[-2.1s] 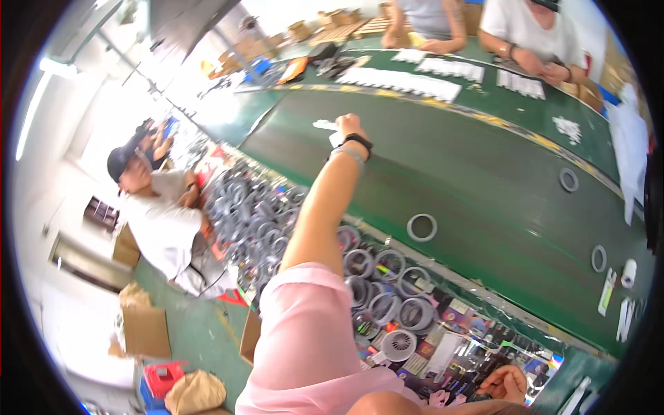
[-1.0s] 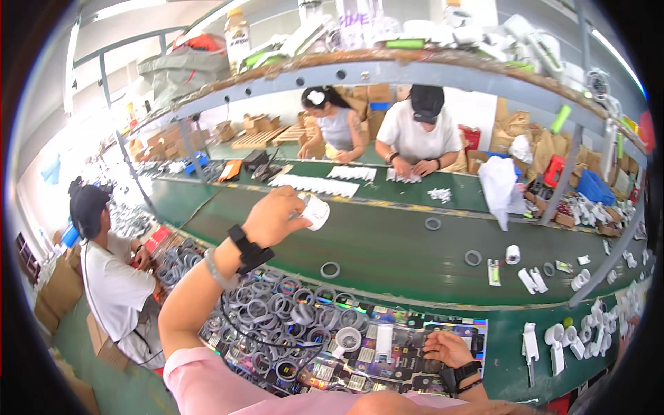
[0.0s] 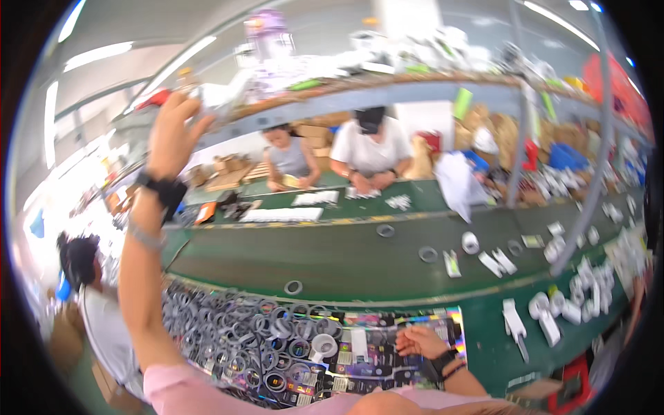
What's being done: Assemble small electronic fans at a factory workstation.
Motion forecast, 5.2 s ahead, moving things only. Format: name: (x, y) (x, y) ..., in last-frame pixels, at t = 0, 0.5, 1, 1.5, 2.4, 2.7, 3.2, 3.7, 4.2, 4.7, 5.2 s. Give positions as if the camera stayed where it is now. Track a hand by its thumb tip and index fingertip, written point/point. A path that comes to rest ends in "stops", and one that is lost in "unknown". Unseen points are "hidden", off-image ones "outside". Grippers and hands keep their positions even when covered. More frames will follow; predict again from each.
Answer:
white round fan head housing: (216, 101) (451, 322) (534, 316) (531, 321) stops
white flat handle cover: (342, 230) (449, 294) (526, 287) (510, 283) (365, 283) (308, 275) (400, 329) (404, 331) (400, 331) (397, 331) (395, 334)
gray plastic ring: (385, 230) (385, 230) (385, 230) (385, 230) (385, 230) (385, 230) (385, 230) (385, 230) (385, 230) (385, 230) (348, 225)
left hand: (211, 121)/(198, 115) (436, 332)/(443, 320) (529, 318)/(529, 315) (506, 302)/(509, 297) (375, 261)/(370, 265) (305, 259)/(305, 262) (399, 314)/(404, 312) (283, 275)/(275, 272) (264, 285)/(257, 283) (288, 257)/(289, 258) (343, 243)/(346, 237)

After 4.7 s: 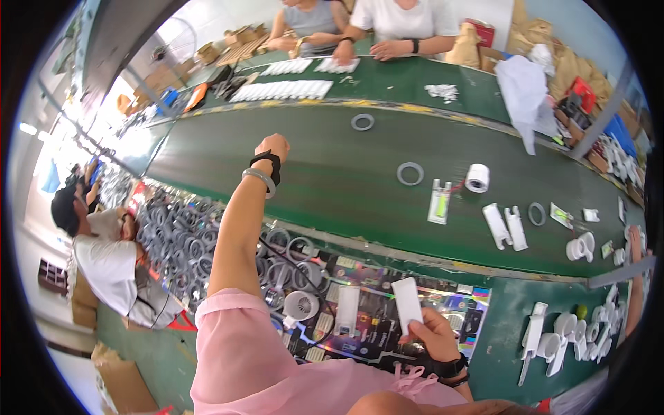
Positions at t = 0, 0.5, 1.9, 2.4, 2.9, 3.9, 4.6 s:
white flat handle cover: (408, 305) (404, 308) (415, 298) (421, 300) (380, 318) hidden (332, 333)
gray plastic ring: hidden hidden (238, 223) (215, 248) hidden hidden hidden
gray plastic ring: (362, 122) (354, 121) (240, 220) (217, 244) hidden hidden hidden
gray plastic ring: (410, 173) (410, 173) (234, 233) (207, 264) hidden hidden hidden
white flat handle cover: (516, 228) (516, 228) (516, 228) (516, 228) (516, 228) (516, 228) (460, 196)
left hand: (280, 150)/(283, 151) (361, 135)/(366, 127) (235, 221)/(237, 217) (219, 261)/(215, 247) (327, 349)/(331, 342) (362, 359)/(374, 337) (432, 326)/(441, 326)
right hand: (412, 323)/(408, 321) (412, 327)/(406, 325) (421, 316)/(414, 315) (427, 315)/(421, 314) (402, 334)/(397, 314) (343, 346)/(334, 335) (444, 220)/(470, 204)

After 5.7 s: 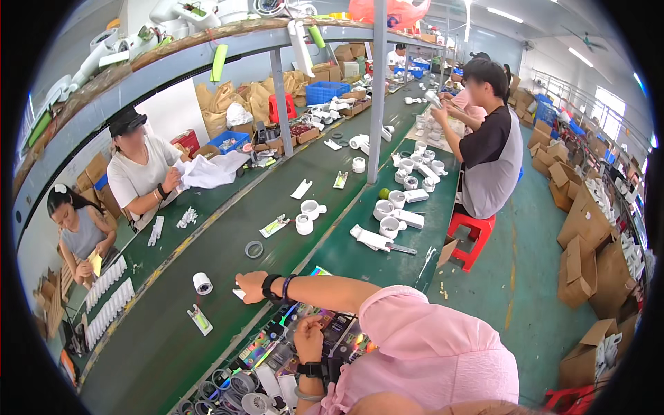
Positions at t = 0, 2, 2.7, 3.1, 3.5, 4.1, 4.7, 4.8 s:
white flat handle cover: (240, 294) hidden hidden hidden (284, 369) stops
white fan motor wired to battery handle: (202, 283) (202, 283) (202, 283) (202, 283) (202, 283) (174, 311) (290, 300) (322, 291)
left hand: (315, 326)/(319, 318) (305, 359)/(301, 364) (327, 353)/(331, 354) (333, 358)/(336, 357) (260, 375)/(266, 368) (252, 397)/(256, 391) (271, 393)/(276, 389) (280, 388)/(286, 383)
right hand: (249, 301)/(244, 283) (279, 338)/(275, 345) (270, 325)/(274, 330) (271, 329)/(278, 336) (244, 326)/(245, 327) (179, 319)/(171, 301) (284, 296)/(277, 298) (315, 285)/(310, 289)

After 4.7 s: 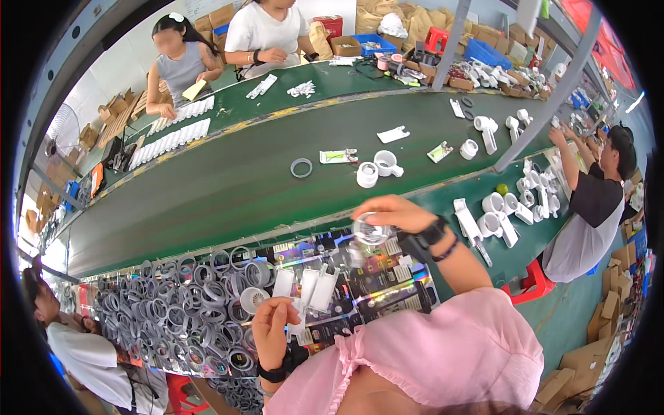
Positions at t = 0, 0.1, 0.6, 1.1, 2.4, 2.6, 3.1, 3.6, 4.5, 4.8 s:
white fan motor wired to battery handle: (370, 229) (402, 239) (436, 217) stops
white fan motor wired to battery handle: (367, 174) (367, 174) (367, 174) (348, 169) (406, 251) (399, 248) (398, 245) (404, 241) (408, 242) (412, 243)
left hand: (283, 304)/(291, 303) (295, 305)/(304, 304) (353, 304)/(359, 300) (351, 307)/(356, 303) (399, 280)/(393, 271) (390, 276)/(386, 269) (365, 267)/(377, 265) (356, 263)/(378, 259) (360, 263)/(378, 258) (363, 262)/(379, 258)
right hand: (367, 220)/(356, 217) (400, 229)/(391, 227) (382, 189)/(378, 166) (352, 174)/(350, 160) (410, 244)/(404, 227) (403, 257)/(401, 230) (398, 256)/(399, 230) (407, 244)/(405, 225) (412, 238)/(408, 222) (415, 234)/(406, 227)

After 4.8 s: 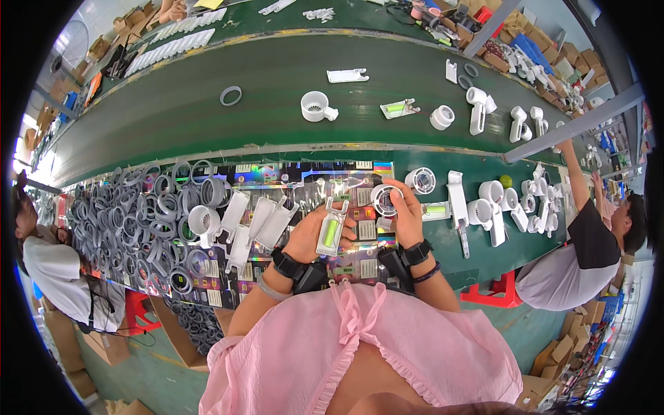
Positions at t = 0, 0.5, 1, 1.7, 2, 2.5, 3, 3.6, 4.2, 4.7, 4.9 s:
white fan motor wired to battery handle: (387, 200) (386, 200) (387, 200) (386, 200) (387, 200) (385, 201) (407, 196) (444, 187) stops
white round fan head housing: (315, 106) (315, 106) (315, 106) (315, 106) (315, 106) (315, 106) (315, 106) (315, 106) (315, 106) (258, 89) (257, 92)
white flat handle cover: (347, 76) (347, 76) (347, 76) (347, 76) (347, 76) (347, 76) (347, 76) (347, 76) (347, 76) (262, 78) (258, 79)
left hand: (325, 205)/(345, 206) (324, 205)/(346, 206) (329, 208)/(349, 209) (337, 218)/(353, 215) (337, 212)/(353, 217) (352, 222)/(356, 221) (337, 213)/(355, 207) (334, 210)/(352, 212) (346, 210)/(357, 213) (347, 207)/(360, 206) (346, 207)/(358, 207)
right hand: (392, 192)/(385, 181) (393, 191)/(384, 181) (393, 190)/(384, 182) (392, 190)/(383, 182) (391, 191)/(382, 182) (395, 187)/(380, 186) (422, 182)/(406, 182) (491, 191)/(495, 183) (263, 121)/(266, 92) (269, 92)/(285, 73) (272, 102)/(283, 81)

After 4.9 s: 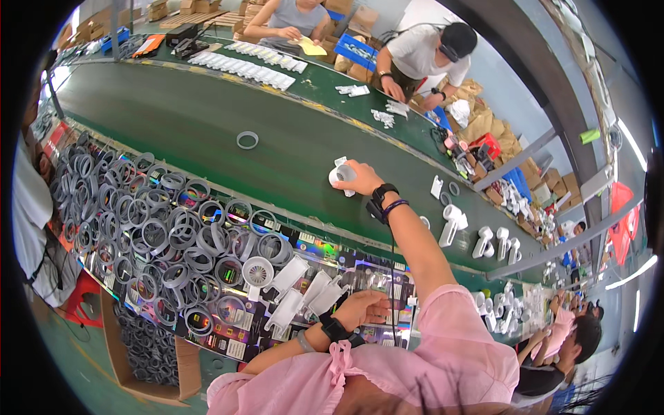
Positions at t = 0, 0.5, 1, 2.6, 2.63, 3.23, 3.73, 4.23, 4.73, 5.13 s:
white round fan head housing: (342, 176) (331, 205) (404, 251) (453, 325) (453, 325) (453, 325) (453, 325) hidden hidden hidden
white flat handle cover: (341, 163) (335, 198) (419, 248) hidden hidden hidden hidden hidden hidden hidden
white fan motor wired to battery handle: (423, 223) (423, 223) (423, 223) (382, 218) (383, 218) (497, 305) (470, 318) hidden hidden hidden
gray plastic ring: (445, 199) (445, 199) (445, 199) (445, 199) (445, 199) (445, 199) (445, 199) (445, 199) (445, 199) (393, 181)
left hand: (378, 296)/(386, 297) (375, 296)/(382, 299) (368, 294)/(377, 296) (361, 294)/(371, 296) (359, 294)/(369, 296) (358, 292)/(367, 293) (358, 293)/(369, 293) (362, 296)/(372, 297) (362, 295)/(372, 297) (364, 300)/(374, 303)
right hand: (336, 185)/(344, 169) (327, 218)/(332, 197) (414, 253)/(406, 240) (378, 223)/(386, 208) (377, 223)/(384, 208) (497, 305)/(505, 299) (477, 318)/(489, 315) (435, 257)/(438, 240) (419, 191)/(424, 188) (407, 181)/(410, 180)

